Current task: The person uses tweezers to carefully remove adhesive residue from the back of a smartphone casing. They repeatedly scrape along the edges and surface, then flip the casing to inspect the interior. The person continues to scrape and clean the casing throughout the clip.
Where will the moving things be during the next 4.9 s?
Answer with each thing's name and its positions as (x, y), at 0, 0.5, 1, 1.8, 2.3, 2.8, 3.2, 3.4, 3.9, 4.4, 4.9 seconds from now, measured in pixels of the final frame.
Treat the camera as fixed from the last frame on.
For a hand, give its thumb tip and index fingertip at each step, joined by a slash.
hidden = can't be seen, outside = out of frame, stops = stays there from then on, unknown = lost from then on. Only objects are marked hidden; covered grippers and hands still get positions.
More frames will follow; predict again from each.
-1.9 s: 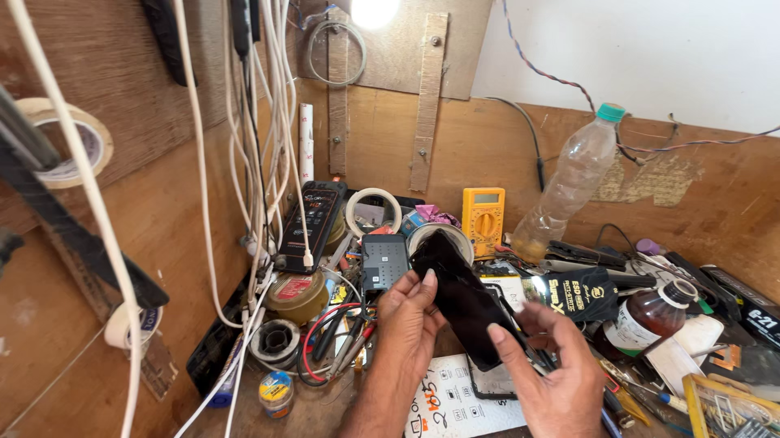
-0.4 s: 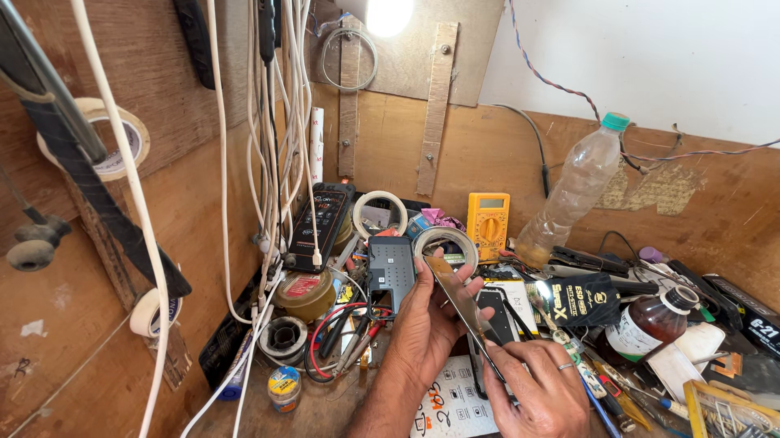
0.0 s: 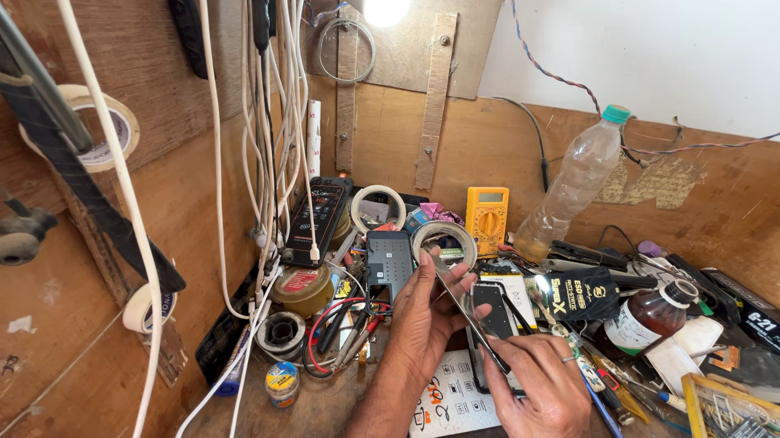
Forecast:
phone screen panel with orange flex cable: (469, 314) (465, 309) (476, 315) (463, 341) (501, 287) (458, 283) (472, 291) (479, 296) (469, 291) (467, 282) (470, 283)
left hand: (421, 259)/(439, 250) (413, 258)/(434, 253) (437, 262)/(451, 258) (464, 270)/(519, 295) (396, 259)/(476, 271) (445, 286)/(452, 276) (459, 286)/(465, 279) (464, 288)/(471, 282) (450, 281)/(462, 279) (473, 311)/(466, 283) (483, 312)/(477, 290)
right hand: (487, 355)/(493, 335) (489, 359)/(496, 341) (491, 353)/(500, 338) (496, 291)/(490, 292) (563, 287)/(559, 289) (532, 313)/(529, 297) (489, 298)/(493, 294) (510, 275)/(506, 292) (478, 315)/(486, 319) (491, 318)/(479, 327) (504, 318)/(488, 325)

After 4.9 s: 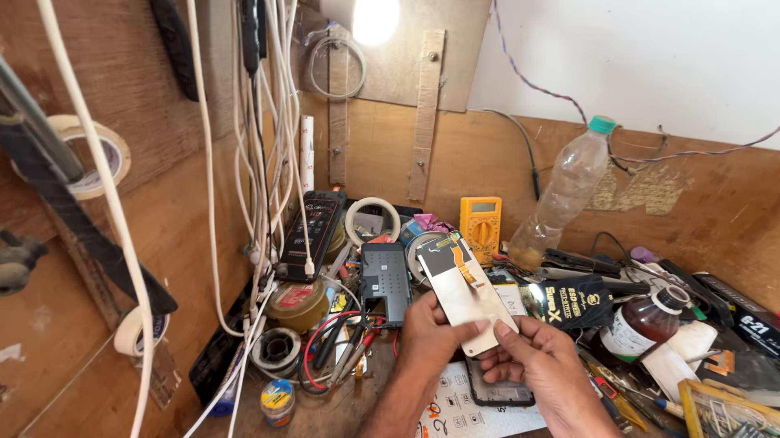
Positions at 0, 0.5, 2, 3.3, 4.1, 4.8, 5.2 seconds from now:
phone screen panel with orange flex cable: (467, 293) (466, 296) (447, 299) (438, 295) stops
black tweezers: hidden hidden (552, 333) (562, 377) (554, 375) (544, 368) (545, 376)
left hand: (480, 321)/(474, 300) (469, 316)/(465, 299) (445, 296)/(451, 284) (436, 284)/(441, 283) (435, 283)/(438, 280) (434, 283)/(436, 282) (428, 281)/(431, 284)
right hand: (502, 327)/(486, 334) (502, 328)/(486, 337) (561, 337)/(568, 337) (517, 348)/(518, 343) (507, 343)/(511, 337) (498, 339)/(506, 328) (502, 345)/(507, 336)

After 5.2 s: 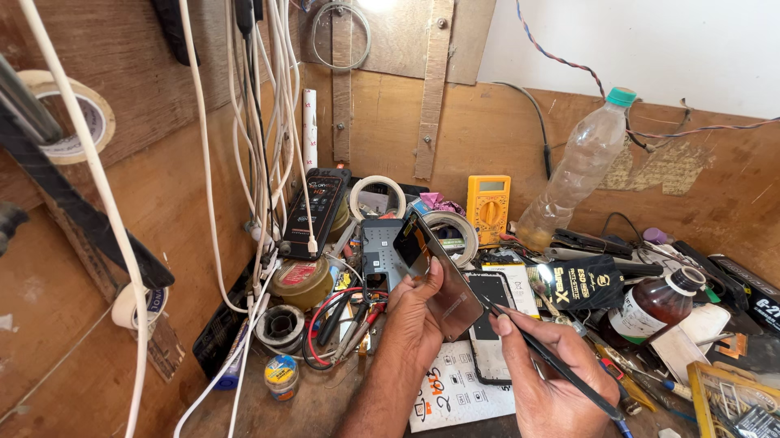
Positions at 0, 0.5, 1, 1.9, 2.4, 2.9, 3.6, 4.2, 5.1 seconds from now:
black tweezers: (550, 356) (544, 350) (544, 349) (555, 355) (553, 356) (545, 349) (552, 354) (547, 351) (542, 334)
right hand: (507, 326)/(513, 316) (499, 317)/(509, 309) (503, 317)/(509, 310) (513, 323)/(517, 313) (510, 325)/(514, 314) (502, 318)/(508, 312) (508, 323)/(514, 309) (502, 317)/(513, 308) (498, 306)/(506, 299)

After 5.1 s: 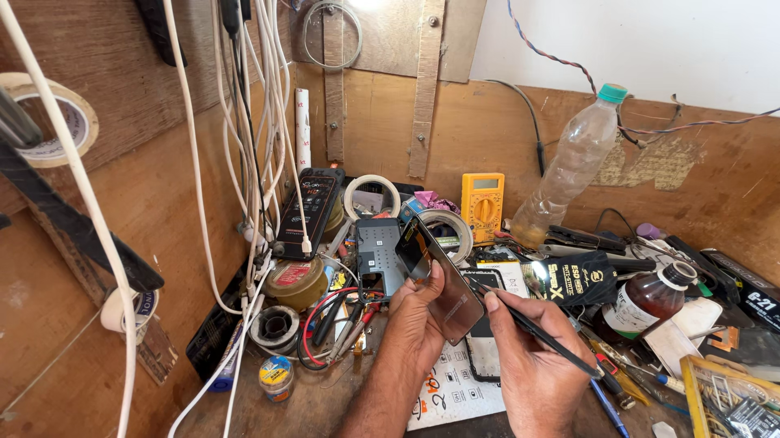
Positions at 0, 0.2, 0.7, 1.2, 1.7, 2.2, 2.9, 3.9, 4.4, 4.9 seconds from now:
black tweezers: (537, 331) (536, 330) (530, 325) (530, 320) (532, 318) (550, 307) (548, 331) (536, 325) (533, 321) (535, 318)
right hand: (493, 304)/(501, 297) (492, 304)/(500, 294) (488, 300)/(496, 291) (489, 296)/(496, 288) (490, 294)/(496, 287) (513, 284)/(515, 274) (506, 307)/(506, 293) (492, 301)/(498, 284) stops

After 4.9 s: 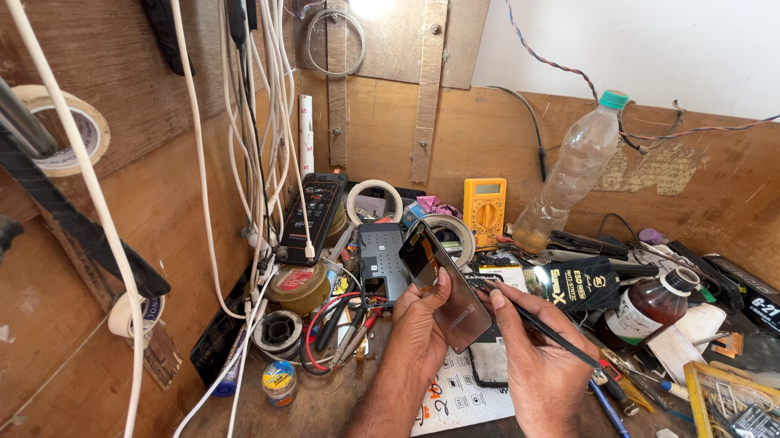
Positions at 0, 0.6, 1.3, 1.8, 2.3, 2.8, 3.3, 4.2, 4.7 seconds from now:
black tweezers: (537, 324) (560, 277) (515, 270) (509, 283) (527, 273) (522, 283) (516, 285) (530, 281) (517, 278)
left hand: (442, 272)/(452, 269) (451, 277)/(445, 267) (463, 275)/(454, 267) (466, 280)/(453, 267) (465, 282)/(454, 272) (461, 281)/(452, 272) (464, 282)/(452, 272) (450, 275)/(445, 269) (452, 275)/(445, 269)
right hand: (499, 302)/(502, 286) (543, 272)/(525, 299) (486, 288)/(496, 295) (491, 289)/(494, 297) (508, 289)/(507, 300) (492, 297)/(492, 301) (484, 301)/(490, 309) (505, 292)/(504, 311) (482, 292)/(484, 293)

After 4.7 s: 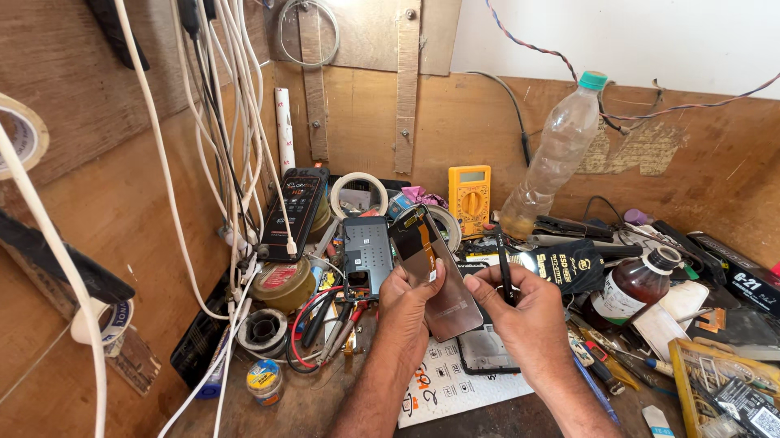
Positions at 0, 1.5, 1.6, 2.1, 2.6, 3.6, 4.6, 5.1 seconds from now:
phone screen panel with orange flex cable: (436, 273) (433, 274) (433, 273) (435, 272) (434, 273) (429, 270) (426, 261) (423, 262)
black tweezers: (505, 265) (512, 264) (508, 259) (500, 268) (513, 274) (520, 275) (549, 291) (555, 318)
left hand: (440, 265)/(434, 260) (429, 262)/(436, 265) (430, 261)/(434, 261) (435, 263)/(432, 261) (437, 262)/(430, 262) (424, 256)/(429, 256) (427, 261)/(426, 245) (423, 260)/(422, 246)
right hand: (471, 281)/(473, 282) (480, 280)/(480, 289) (481, 274)/(476, 288) (469, 291)/(476, 300) (483, 294)/(484, 300) (504, 278)/(490, 301) (523, 287)/(520, 277) (510, 297)/(519, 297)

